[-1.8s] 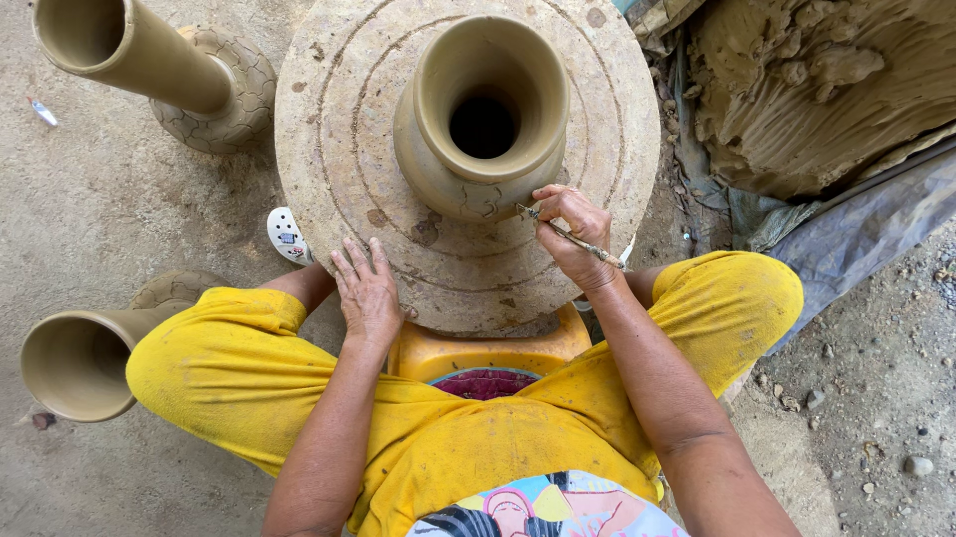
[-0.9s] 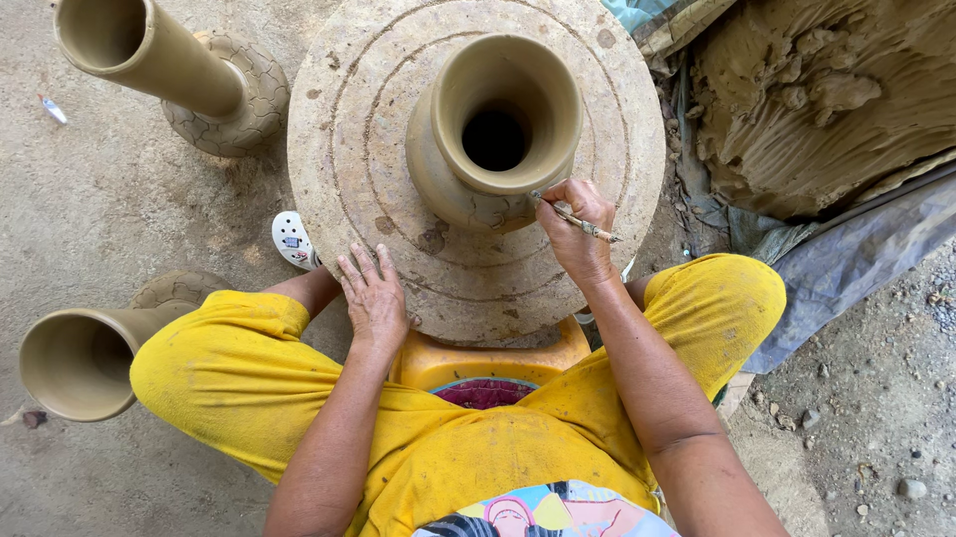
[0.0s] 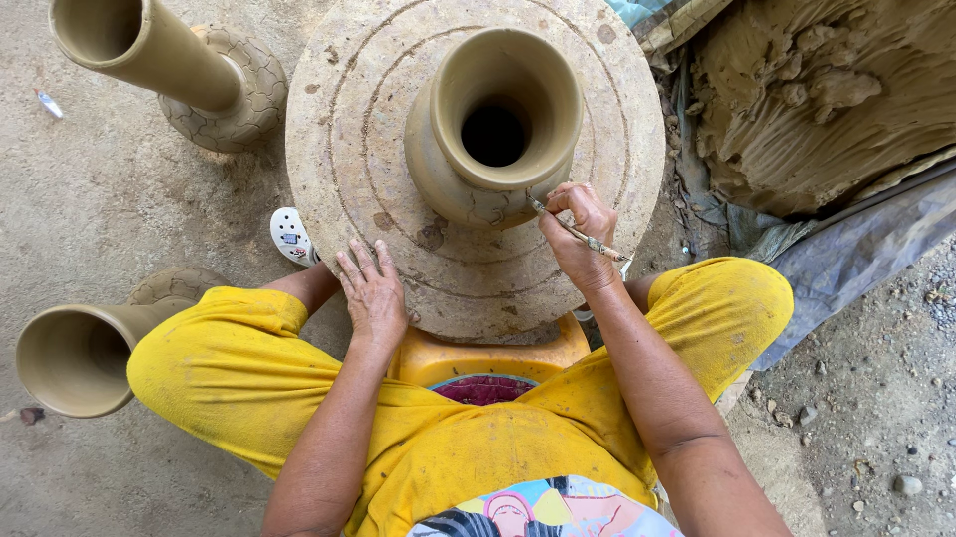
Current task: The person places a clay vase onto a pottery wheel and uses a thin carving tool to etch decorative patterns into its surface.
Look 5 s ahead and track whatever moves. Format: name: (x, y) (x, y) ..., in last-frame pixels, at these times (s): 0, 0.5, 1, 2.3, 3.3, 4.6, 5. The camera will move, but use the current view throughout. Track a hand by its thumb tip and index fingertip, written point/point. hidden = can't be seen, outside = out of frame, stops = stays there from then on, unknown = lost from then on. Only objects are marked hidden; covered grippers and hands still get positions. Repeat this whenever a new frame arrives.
thin carving tool: (580, 236) (576, 244) (578, 251) (583, 250) (568, 252) (578, 248) (582, 228)
left hand: (403, 305)/(373, 240) (403, 304)/(373, 239) (400, 301)/(373, 237) (408, 304)/(373, 235) (391, 282)/(370, 239) (400, 287)/(372, 235) (429, 318)/(373, 240)
right hand: (547, 211)/(553, 210) (551, 218)/(555, 218) (552, 219)/(554, 221) (551, 215)/(553, 224) (534, 232)/(538, 228) (546, 229)/(550, 229) (546, 204)/(548, 206)

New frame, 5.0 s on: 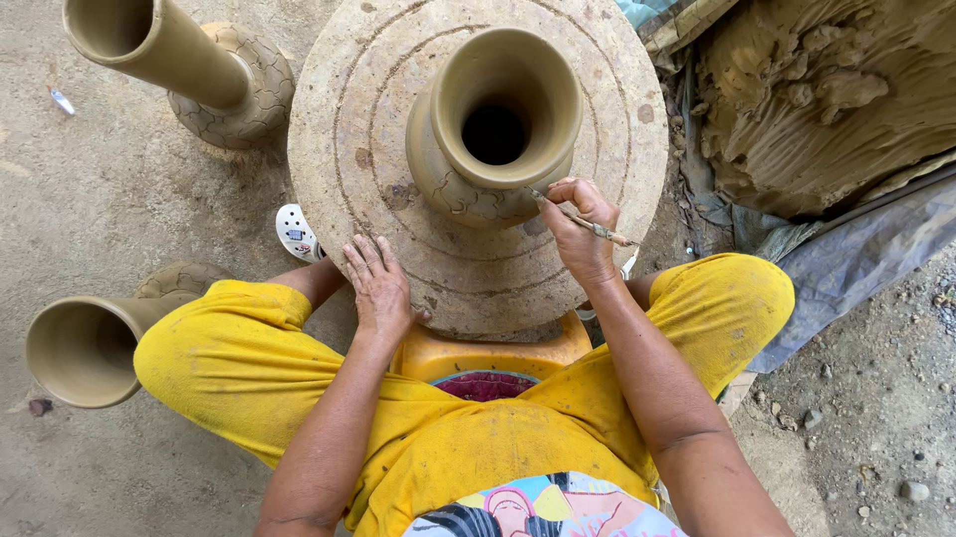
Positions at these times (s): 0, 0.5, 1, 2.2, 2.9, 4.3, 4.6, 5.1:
thin carving tool: (583, 224) (573, 221) (574, 232) (573, 251) (582, 257) (542, 261) stops
left hand: (430, 314)/(375, 236) (427, 312)/(375, 235) (427, 313)/(374, 235) (422, 306)/(374, 231) (410, 304)/(367, 231) (443, 318)/(417, 240) (439, 319)/(414, 238) (432, 317)/(415, 235)
right hand: (547, 200)/(549, 202) (542, 198)/(547, 199) (544, 206)/(548, 208) (543, 225)/(548, 229) (555, 231)/(558, 232) (514, 238)/(519, 238) stops

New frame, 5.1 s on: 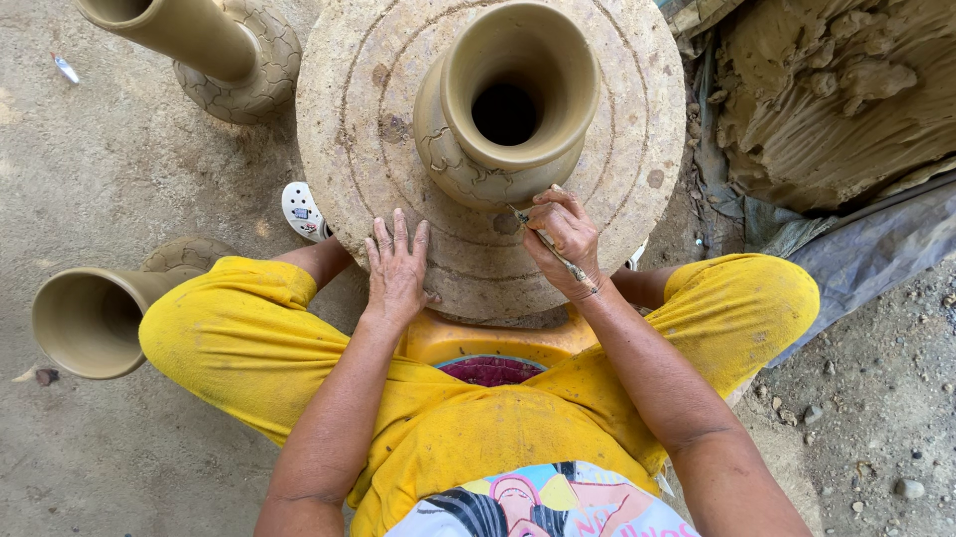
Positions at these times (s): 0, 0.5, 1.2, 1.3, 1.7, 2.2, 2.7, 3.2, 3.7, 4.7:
thin carving tool: (553, 251) (563, 249) (574, 243) (576, 244) (592, 222) (575, 216) (576, 222) (577, 227) (583, 236) (583, 244)
right hand: (527, 226)/(534, 227) (537, 221)/(542, 223) (546, 218)/(552, 222) (548, 218)/(552, 221) (559, 196)/(562, 201) (544, 190)/(549, 190) (549, 193)/(554, 194) (550, 203)/(555, 203) (556, 208)/(561, 211) (552, 213)/(558, 218)

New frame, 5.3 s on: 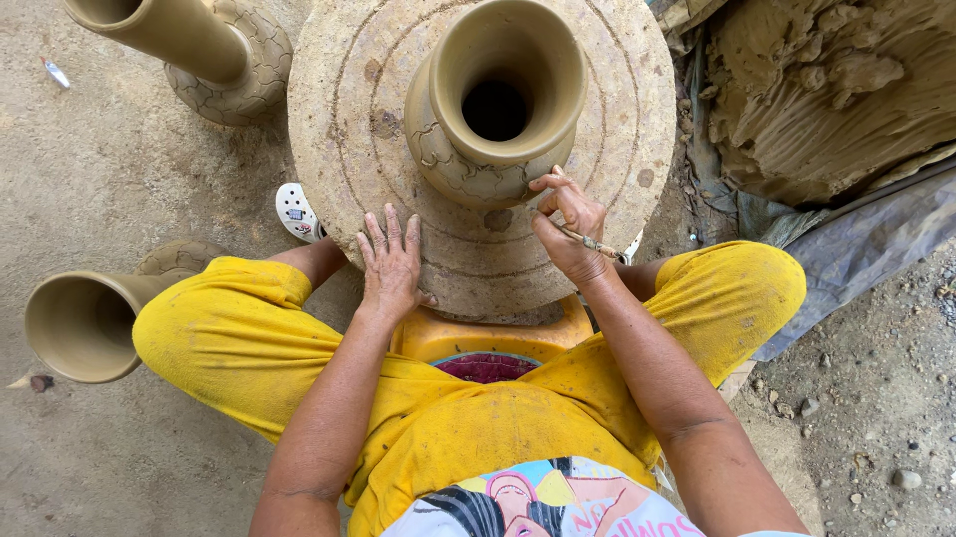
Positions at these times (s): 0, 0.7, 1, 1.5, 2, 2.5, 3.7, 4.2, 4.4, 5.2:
thin carving tool: (580, 239) (531, 283) (531, 284) (568, 228) (565, 230) (567, 228) (571, 206) (574, 210) (574, 210) (576, 230)
left hand: (431, 303)/(410, 215) (460, 277)/(465, 249) (465, 285)/(466, 276) (451, 299)/(413, 221) (439, 294)/(410, 214) (432, 294)/(406, 211) stops
right hand: (546, 207)/(549, 212) (504, 269)/(508, 269) (501, 283)/(506, 281) (536, 208)/(539, 211) (531, 210)/(538, 210) (537, 208)/(542, 210) (538, 179)/(543, 181) (542, 181)/(549, 184) (543, 184)/(549, 186) (546, 202)/(550, 204)

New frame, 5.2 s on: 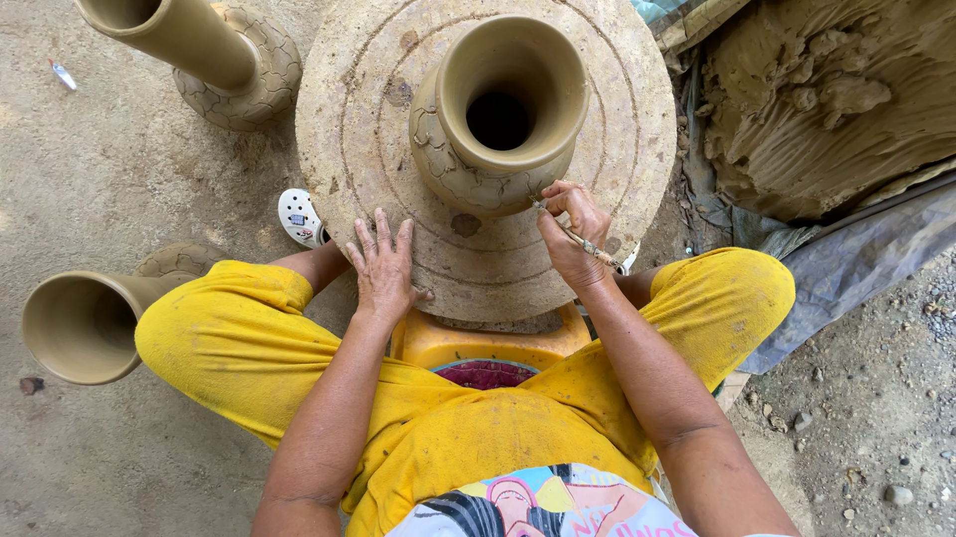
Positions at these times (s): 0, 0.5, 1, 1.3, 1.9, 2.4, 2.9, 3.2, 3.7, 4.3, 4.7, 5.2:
thin carving tool: (577, 239) (573, 243) (581, 232) (576, 235) (575, 240) (579, 231) (584, 230) (588, 229) (591, 231) (585, 231) (586, 229) (575, 214)
left hand: (430, 300)/(407, 219) (430, 298)/(407, 217) (423, 291)/(397, 214) (414, 283)/(386, 213) (399, 275)/(373, 217) (395, 270)/(371, 213) (395, 270)/(370, 209) (393, 268)/(369, 208) (389, 264)/(366, 206) (364, 214)/(316, 225) (359, 197)/(311, 206) (341, 189)/(324, 205)
right hand: (547, 210)/(551, 212) (544, 214)/(547, 217) (556, 211)/(561, 214) (546, 212)/(551, 217) (540, 218)/(544, 219) (546, 211)/(552, 214) (553, 209)/(558, 213) (554, 208)/(561, 213) (560, 209)/(561, 212) (556, 208)/(560, 212) (555, 207)/(558, 211) (541, 188)/(547, 189)

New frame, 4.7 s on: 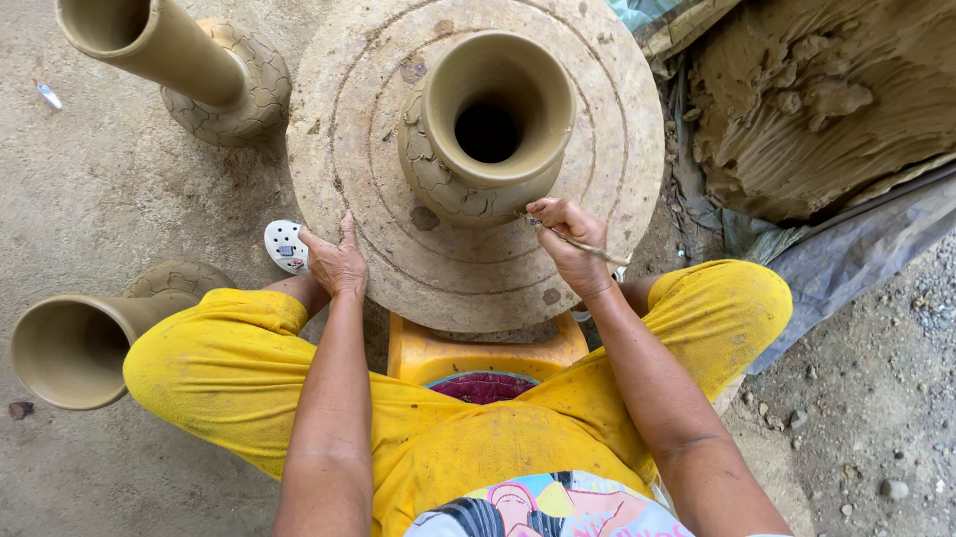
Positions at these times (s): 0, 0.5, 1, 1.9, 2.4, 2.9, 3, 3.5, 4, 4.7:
thin carving tool: (577, 243) (565, 229) (562, 235) (560, 246) (557, 257) (553, 262) (553, 259) (560, 254) (564, 257) (574, 246)
left hand: (350, 214)/(301, 225) (330, 207)/(314, 223) (330, 205)/(308, 226) (329, 208)/(312, 229) (331, 213)/(319, 231) (336, 219)/(320, 236) (338, 223)/(323, 240) (349, 244)/(338, 262) (352, 250)/(344, 268) (328, 213)/(311, 235)
right hand: (545, 222)/(548, 227) (530, 204)/(536, 205) (530, 208)/(538, 209) (531, 219)/(538, 223) (534, 222)/(536, 225) (537, 225)/(537, 227) (538, 224)/(538, 227) (544, 219)/(545, 223) stops

